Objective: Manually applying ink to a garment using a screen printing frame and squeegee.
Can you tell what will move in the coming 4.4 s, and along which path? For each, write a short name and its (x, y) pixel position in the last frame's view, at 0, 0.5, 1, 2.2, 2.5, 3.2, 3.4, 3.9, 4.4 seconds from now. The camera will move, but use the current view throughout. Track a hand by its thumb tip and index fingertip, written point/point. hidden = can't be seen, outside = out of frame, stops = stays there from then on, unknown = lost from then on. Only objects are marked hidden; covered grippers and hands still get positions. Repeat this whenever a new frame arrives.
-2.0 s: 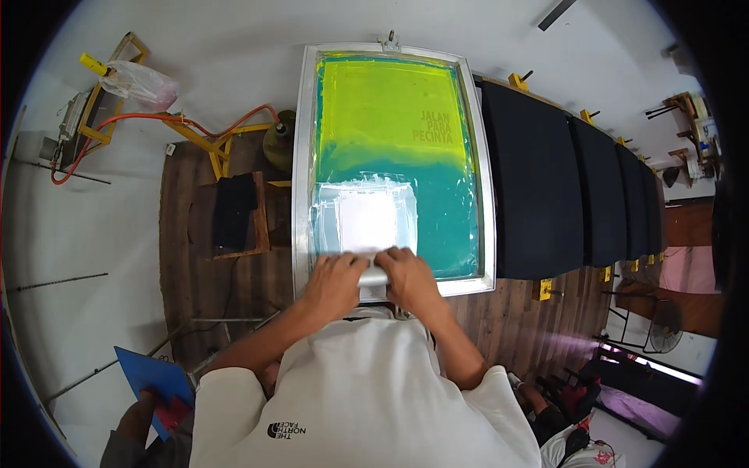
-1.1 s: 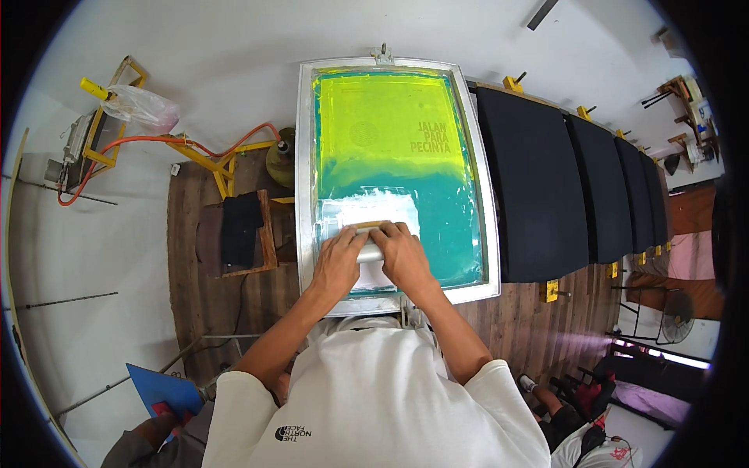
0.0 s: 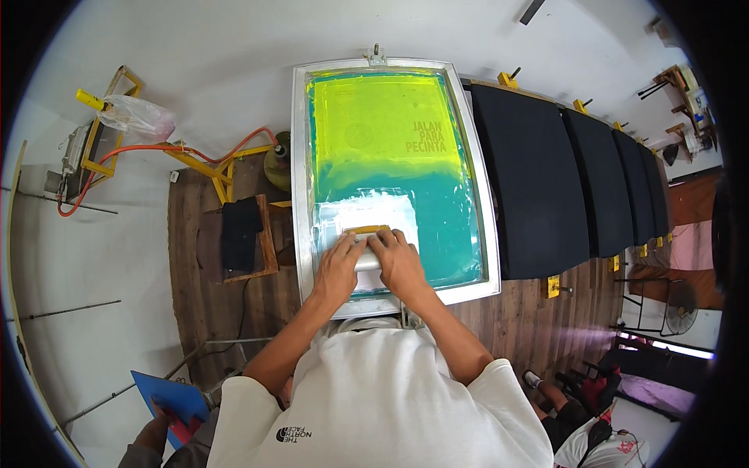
metal squeegee with yellow blade: (369, 249) (369, 258) (371, 264) (369, 279) (371, 281) (375, 286) (376, 293) stops
left hand: (350, 265)/(362, 240) (350, 273)/(363, 246) (353, 282)/(364, 255) (350, 299)/(364, 269) (352, 300)/(366, 270) (354, 303)/(370, 277) (355, 308)/(371, 283) (358, 315)/(372, 290) (358, 308)/(369, 284)
right hand: (383, 257)/(373, 243) (387, 265)/(374, 250) (390, 271)/(375, 250) (385, 284)/(375, 269) (386, 288)/(377, 272) (389, 297)/(380, 280) (390, 300)/(381, 283) (397, 306)/(382, 287) (393, 298)/(380, 283)

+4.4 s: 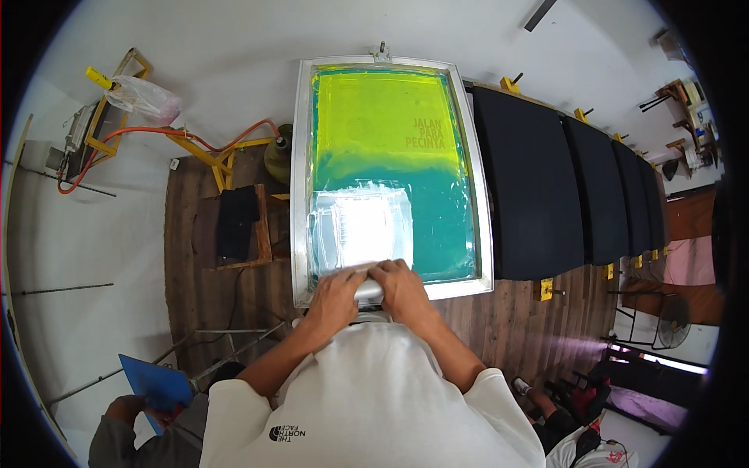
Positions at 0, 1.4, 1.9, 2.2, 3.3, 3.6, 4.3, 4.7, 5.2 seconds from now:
metal squeegee with yellow blade: (369, 285) (368, 284) (363, 213) (363, 245) (367, 289) (362, 224) (356, 213) (365, 263) (362, 240)
left hand: (350, 297)/(363, 273) (347, 296)/(361, 273) (342, 221)/(357, 206) (344, 253)/(359, 234) (345, 297)/(359, 274) (340, 232)/(357, 213) (336, 223)/(352, 207) (343, 277)/(359, 255) (340, 256)/(362, 231)
right hand: (385, 289)/(374, 272) (384, 292)/(373, 274) (377, 223)/(371, 208) (380, 256)/(373, 239) (388, 297)/(375, 277) (381, 231)/(372, 216) (373, 224)/(368, 207) (381, 276)/(373, 254) (385, 255)/(377, 234)

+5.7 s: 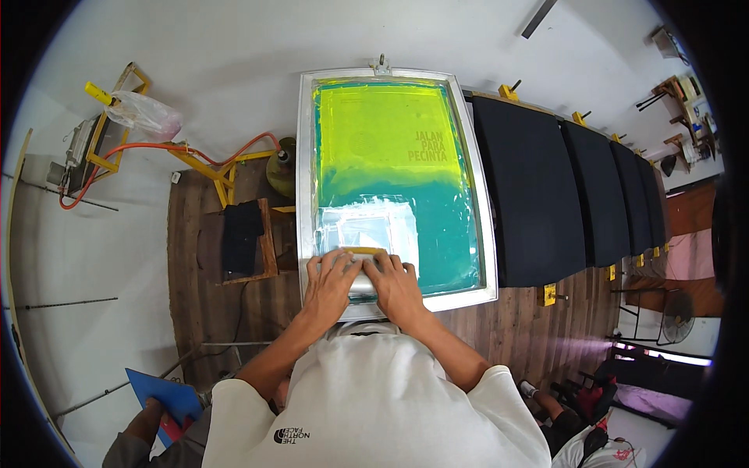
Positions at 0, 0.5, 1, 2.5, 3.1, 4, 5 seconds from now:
metal squeegee with yellow blade: (363, 271) (367, 270) (353, 226) (358, 275) (370, 261) (385, 224) (386, 262)
left hand: (342, 288)/(359, 265) (354, 281)/(363, 259) (335, 232)/(352, 220) (333, 292)/(350, 263) (357, 275)/(367, 249) (363, 231)/(382, 216) (368, 274)/(382, 250)
right hand: (384, 287)/(369, 263) (385, 288)/(370, 259) (374, 238)/(363, 220) (370, 284)/(358, 264) (391, 281)/(372, 255) (402, 236)/(387, 218) (409, 275)/(389, 251)

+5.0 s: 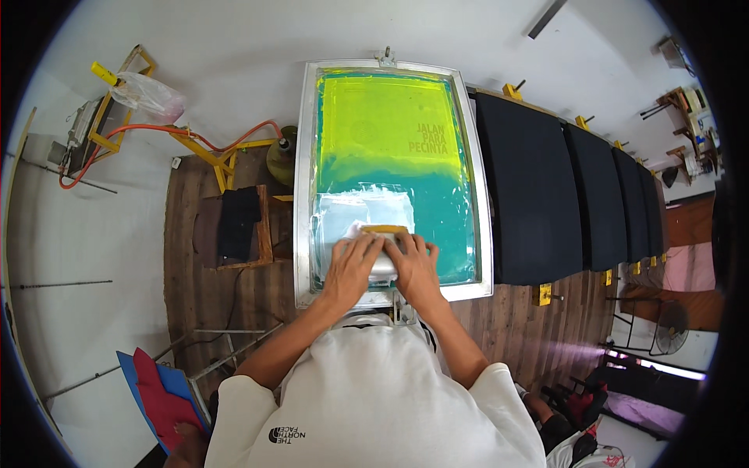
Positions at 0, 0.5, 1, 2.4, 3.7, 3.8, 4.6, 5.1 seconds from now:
metal squeegee with yellow blade: (383, 250) (386, 260) (383, 258) (368, 235) (369, 236) (369, 226) (360, 237) (360, 246)
left hand: (364, 262)/(379, 238) (365, 282)/(377, 251) (363, 279)/(375, 248) (345, 242)/(362, 223) (351, 251)/(366, 230) (349, 233)/(364, 213) (344, 244)/(359, 220) (343, 256)/(359, 234)
right hand: (405, 265)/(386, 239) (392, 273)/(389, 252) (401, 266)/(384, 246) (386, 248)/(370, 228) (391, 248)/(375, 233) (387, 234)/(373, 220) (377, 246)/(363, 225) (377, 252)/(361, 239)

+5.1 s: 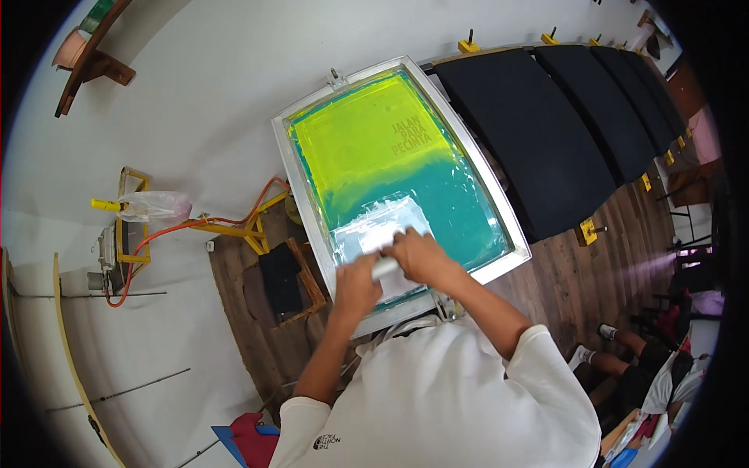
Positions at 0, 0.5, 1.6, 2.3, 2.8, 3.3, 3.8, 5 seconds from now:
metal squeegee with yellow blade: (384, 263) (399, 296) (375, 249) (378, 254) (403, 305) (389, 263) (387, 256) (391, 265)
left hand: (372, 278)/(378, 253) (382, 317)/(388, 285) (365, 263)/(369, 236) (365, 267)/(372, 241) (388, 327)/(394, 296) (374, 286)/(380, 257) (374, 280)/(379, 250) (377, 288)/(382, 259)
right hand: (402, 262)/(384, 256) (416, 301)/(398, 287) (399, 252)/(379, 238) (400, 254)/(384, 243) (421, 309)/(404, 293) (402, 264)/(391, 252) (402, 261)/(390, 250) (412, 271)/(391, 254)

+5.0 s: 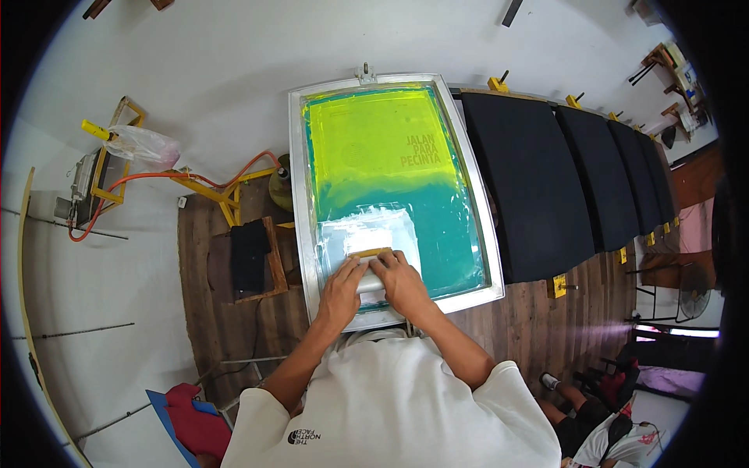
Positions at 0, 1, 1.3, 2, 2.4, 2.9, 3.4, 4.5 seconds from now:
metal squeegee with yellow blade: (371, 271) (374, 280) (374, 284) (377, 292) (377, 295) (381, 301) (375, 278) (368, 239)
left hand: (352, 290)/(364, 263) (356, 301)/(367, 273) (356, 306)/(369, 278) (356, 311)/(370, 285) (357, 316)/(371, 287) (360, 322)/(374, 293) (354, 287)/(374, 266) (351, 249)/(363, 229)
right hand: (390, 282)/(375, 261) (395, 290)/(379, 272) (396, 296)/(379, 276) (397, 307)/(380, 283) (398, 307)/(381, 284) (401, 310)/(384, 289) (398, 287)/(378, 269) (383, 246)/(372, 231)

